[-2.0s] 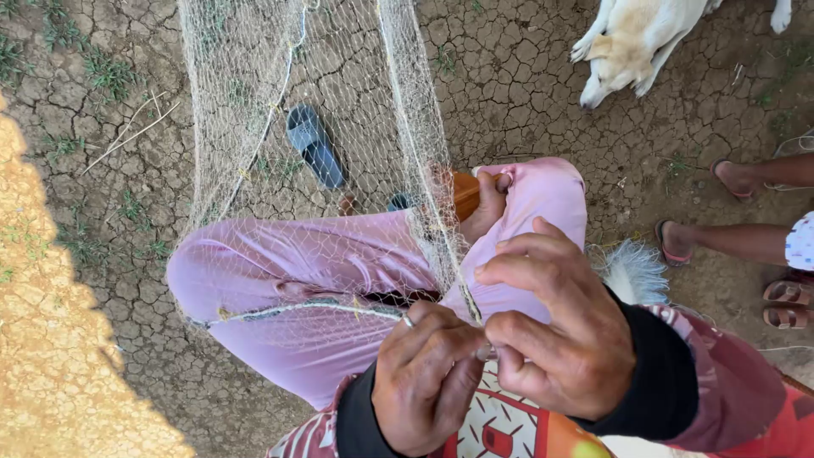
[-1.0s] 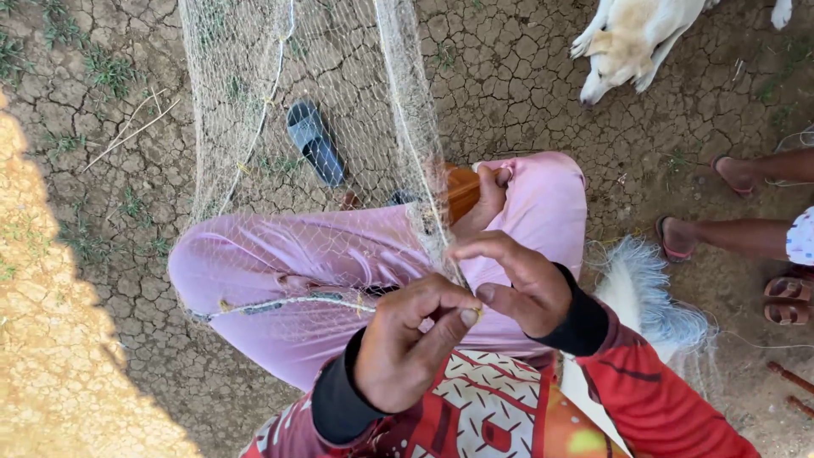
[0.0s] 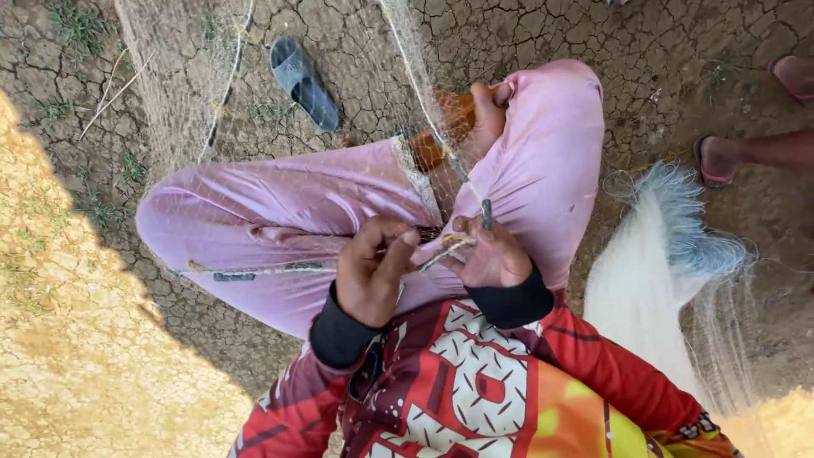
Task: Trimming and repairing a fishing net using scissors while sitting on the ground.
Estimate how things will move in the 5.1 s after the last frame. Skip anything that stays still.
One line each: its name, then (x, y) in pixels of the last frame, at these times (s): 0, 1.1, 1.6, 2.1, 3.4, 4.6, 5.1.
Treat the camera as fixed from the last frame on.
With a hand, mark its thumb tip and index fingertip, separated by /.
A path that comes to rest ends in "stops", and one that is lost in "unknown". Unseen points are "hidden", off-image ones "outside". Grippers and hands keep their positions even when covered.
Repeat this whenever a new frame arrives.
fishing net with weighted rope edge: (312, 146) (297, 157) (307, 169) (372, 130) (371, 131) (341, 144) (333, 143)
left hand: (413, 238)/(414, 237) (191, 240)/(137, 234) (295, 353)/(290, 365) (398, 289)/(391, 285) (476, 279)/(492, 235) (345, 331)/(344, 302) (340, 385)/(340, 370)
right hand: (486, 230)/(480, 232) (487, 256)/(478, 232) (550, 219)/(530, 198) (645, 183)/(639, 171) (567, 209)/(574, 196) (641, 234)/(645, 203) (380, 266)/(370, 227)

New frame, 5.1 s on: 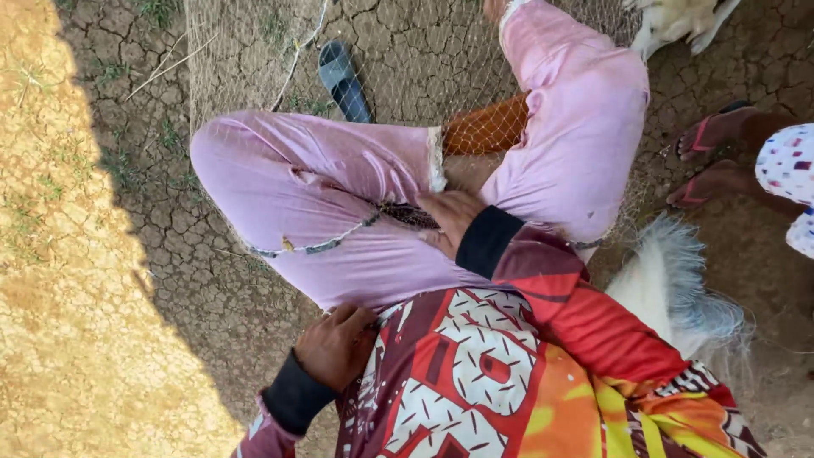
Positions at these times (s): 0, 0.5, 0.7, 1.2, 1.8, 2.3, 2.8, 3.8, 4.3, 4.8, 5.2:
fishing net with weighted rope edge: (407, 108) (407, 108) (419, 108) (432, 102) (432, 102) (432, 102) (432, 110) (438, 110) (441, 116) (441, 115) (441, 106)
blue-handled scissors: hidden hidden hidden hidden (383, 309) (361, 290) (481, 99) (447, 93) (441, 87) (457, 107) (451, 118)
left hand: (368, 331)/(371, 318) (400, 280)/(410, 277) (399, 295)/(408, 289) (299, 278)/(345, 294) (386, 328)/(381, 297) (408, 350)/(392, 260) (471, 95)/(472, 76) (427, 94)/(439, 56) (424, 77)/(437, 46) (449, 99)/(453, 62) (447, 120)/(452, 76)
right hand: (422, 232)/(420, 195) (453, 269)/(444, 234) (474, 236)/(476, 213) (387, 301)/(389, 304) (422, 280)/(422, 278) (529, 183)/(543, 152) (513, 195)/(503, 192) (451, 143)/(443, 147) (472, 174)/(472, 156) (458, 184)/(452, 180) (473, 196)/(467, 191)

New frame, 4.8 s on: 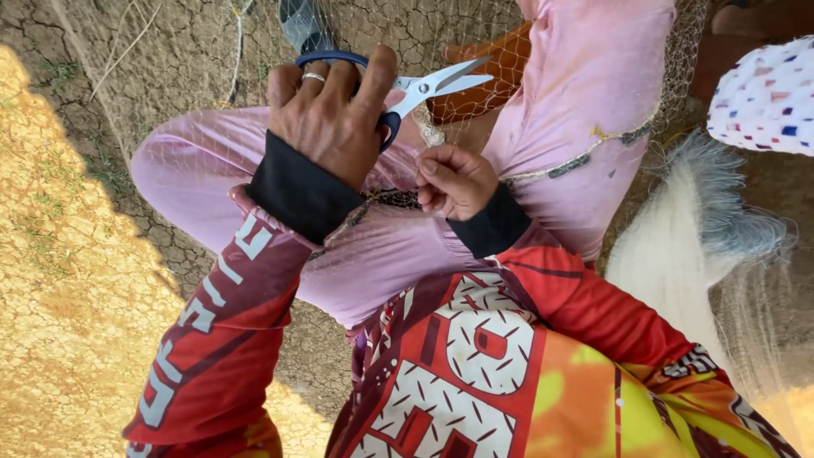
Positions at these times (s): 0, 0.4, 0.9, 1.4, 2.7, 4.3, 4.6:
fishing net with weighted rope edge: (401, 89) (394, 80) (395, 79) (389, 86) (392, 79) (381, 90) (381, 90)
blue-handled scissors: (401, 92) (401, 106) (377, 113) (375, 123) (401, 199) (335, 230) (284, 285)
left hand: (391, 83)/(379, 42) (392, 108)/(383, 59) (348, 126)/(354, 76) (352, 131)/(353, 81) (379, 198)/(390, 150) (379, 238)/(334, 189) (349, 298)/(303, 226)
right hand: (431, 167)/(424, 163) (449, 179)/(442, 173) (441, 142)/(431, 106) (464, 173)/(456, 166) (487, 189)/(478, 183) unknown

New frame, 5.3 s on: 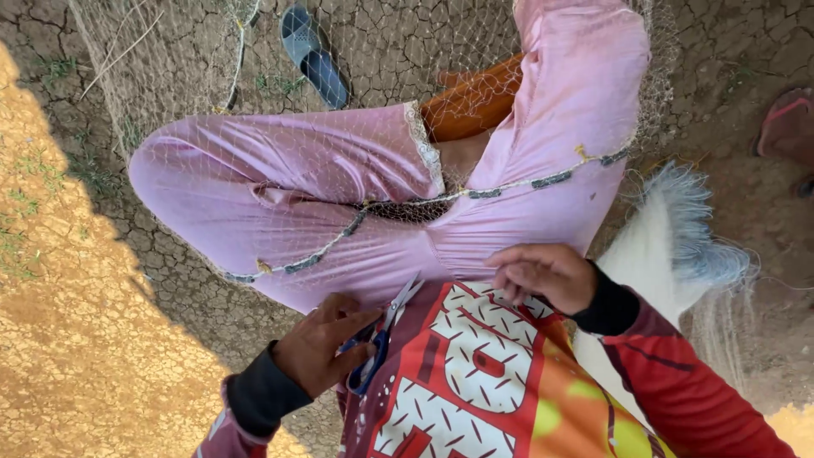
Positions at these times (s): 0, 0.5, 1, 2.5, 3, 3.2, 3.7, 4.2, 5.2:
fishing net with weighted rope edge: (375, 92) (375, 92) (375, 92) (387, 95) (389, 93) (386, 92) (378, 91) (377, 96) (382, 108)
blue-handled scissors: (383, 331) (373, 349) hidden (362, 335) (422, 214) (465, 187) (464, 145) (423, 193) (444, 244)
left hand: (367, 348)/(378, 312) (441, 257)/(446, 233) (465, 256)/(473, 237) (356, 340)/(378, 300) (468, 251)/(435, 188) (489, 181)/(462, 144) (472, 166)/(463, 118) (445, 210)/(424, 166) (435, 264)/(440, 218)
right hand: (518, 265)/(496, 256) (489, 207)/(474, 213) (614, 196)/(599, 208) (471, 200)/(465, 191) (503, 179)/(491, 157) (504, 163)/(495, 154) (490, 150)/(486, 134) (485, 177)/(477, 179) (502, 201)/(495, 201)

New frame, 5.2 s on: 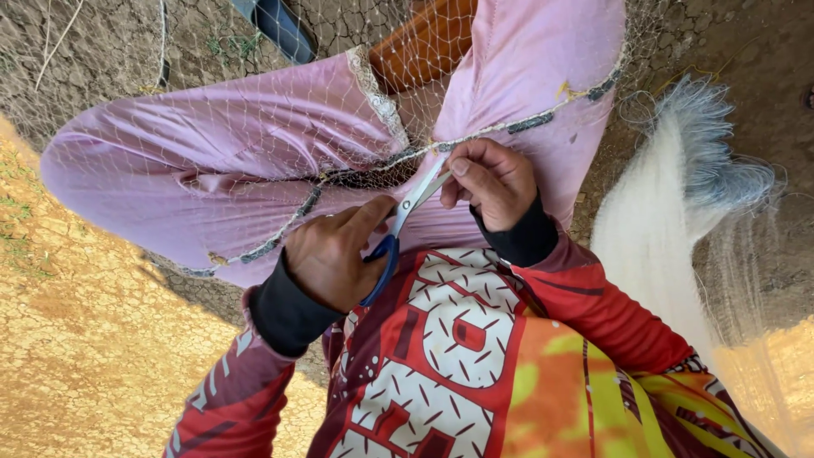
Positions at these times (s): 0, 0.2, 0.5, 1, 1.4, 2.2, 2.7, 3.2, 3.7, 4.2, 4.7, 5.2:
fishing net with weighted rope edge: (331, 70) (323, 73) (322, 75) (323, 75) (342, 51) (344, 52) (340, 51) (352, 46) (347, 45) (342, 43) (344, 45) (339, 50)
blue-handled scissors: (399, 223) (398, 223) (397, 221) (397, 219) (385, 231) (394, 216) (387, 216) (376, 233) (402, 211) (397, 210) (350, 238) (364, 238)
left hand: (392, 245)/(389, 195) (395, 246)/(392, 194) (394, 244)/(391, 195) (392, 242)/(390, 196) (389, 257)/(384, 209) (391, 243)/(389, 192) (382, 249)/(382, 200) (380, 265)/(377, 211) (400, 236)/(397, 183) (395, 239)/(398, 187) (363, 278)/(367, 208) (362, 281)/(374, 219)
right hand: (460, 164)/(454, 164) (458, 164)/(454, 163) (457, 163)/(452, 159) (454, 162)/(449, 157) (451, 141)/(441, 124) (452, 169)/(442, 173) (446, 168)/(440, 171) (463, 122)/(448, 115) (464, 162)/(456, 164) (452, 161)/(445, 171) (498, 92)/(493, 79) (453, 70)/(441, 59)

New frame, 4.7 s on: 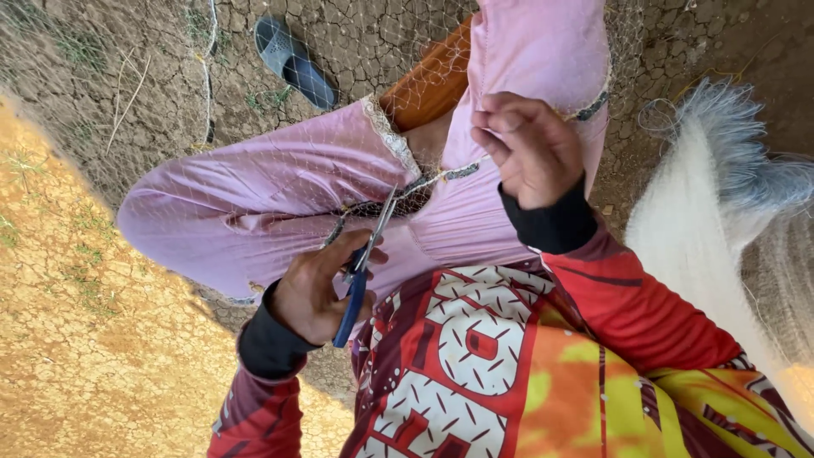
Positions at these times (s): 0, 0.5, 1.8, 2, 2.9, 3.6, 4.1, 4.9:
blue-handled scissors: (364, 261) (377, 261) (390, 248) (381, 253) (382, 251) (330, 231) (375, 233) (389, 232)
left hand: (378, 297)/(378, 233) (378, 300)/(385, 242) (398, 277)/(394, 223) (392, 296)/(392, 231) (399, 287)/(395, 227) (391, 244)/(356, 199) (413, 250)/(392, 205) (404, 257)/(394, 212)
right hand: (491, 119)/(487, 107) (450, 102)/(440, 93) (445, 161)/(441, 158) (449, 121)/(447, 100) (468, 163)/(457, 164) (453, 112)/(453, 89) (458, 146)/(447, 143) (445, 84)/(439, 70)

